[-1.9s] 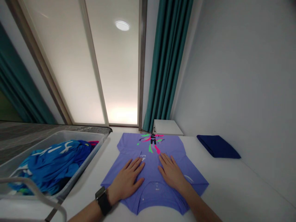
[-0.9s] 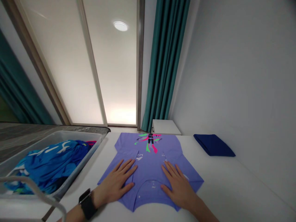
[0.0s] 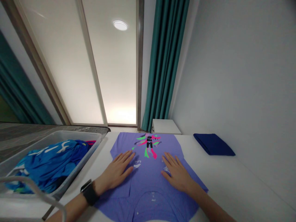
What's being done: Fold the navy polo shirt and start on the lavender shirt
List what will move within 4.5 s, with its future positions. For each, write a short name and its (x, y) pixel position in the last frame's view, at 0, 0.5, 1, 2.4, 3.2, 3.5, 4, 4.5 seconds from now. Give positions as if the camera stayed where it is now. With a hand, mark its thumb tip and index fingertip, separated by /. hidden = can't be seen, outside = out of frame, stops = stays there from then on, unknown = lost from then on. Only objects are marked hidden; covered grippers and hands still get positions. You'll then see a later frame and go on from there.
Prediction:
left hand: (132, 170)/(136, 156) (135, 155)/(137, 146) unknown
right hand: (162, 173)/(162, 158) (164, 154)/(164, 147) (160, 162)/(161, 152) (140, 144)/(139, 139) stops

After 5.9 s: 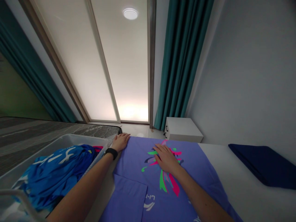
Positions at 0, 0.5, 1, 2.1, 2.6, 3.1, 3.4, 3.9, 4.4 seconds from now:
left hand: (129, 137)/(131, 135) (138, 142)/(139, 135) (129, 137)/(131, 136) (139, 153)/(139, 156) (145, 145)/(147, 147) (147, 148)/(148, 150) stops
right hand: (155, 155)/(153, 148) (155, 155)/(153, 148) (155, 155)/(153, 148) (156, 155)/(153, 148) (157, 154)/(153, 147) (164, 148)/(159, 145) (195, 141)/(189, 136) (197, 141)/(193, 142) (198, 140)/(194, 141)

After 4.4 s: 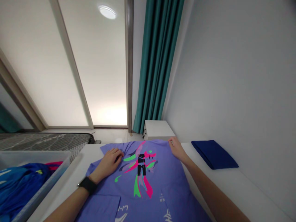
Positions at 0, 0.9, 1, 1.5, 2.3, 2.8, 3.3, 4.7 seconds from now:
left hand: (122, 155)/(124, 158) (108, 144)/(112, 144) (99, 142)/(103, 141) (104, 148)/(105, 148) (100, 147)/(100, 149) (100, 149)/(101, 149) (98, 149)/(98, 150) (131, 160)/(131, 160)
right hand: (170, 141)/(167, 143) (153, 156)/(149, 156) (153, 157)/(149, 157) unknown

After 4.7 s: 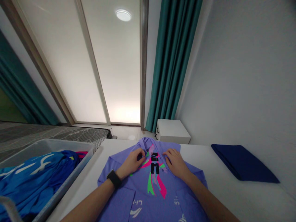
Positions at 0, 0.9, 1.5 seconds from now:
right hand: (167, 157)/(162, 156) (177, 145)/(177, 147) (178, 152)/(177, 153)

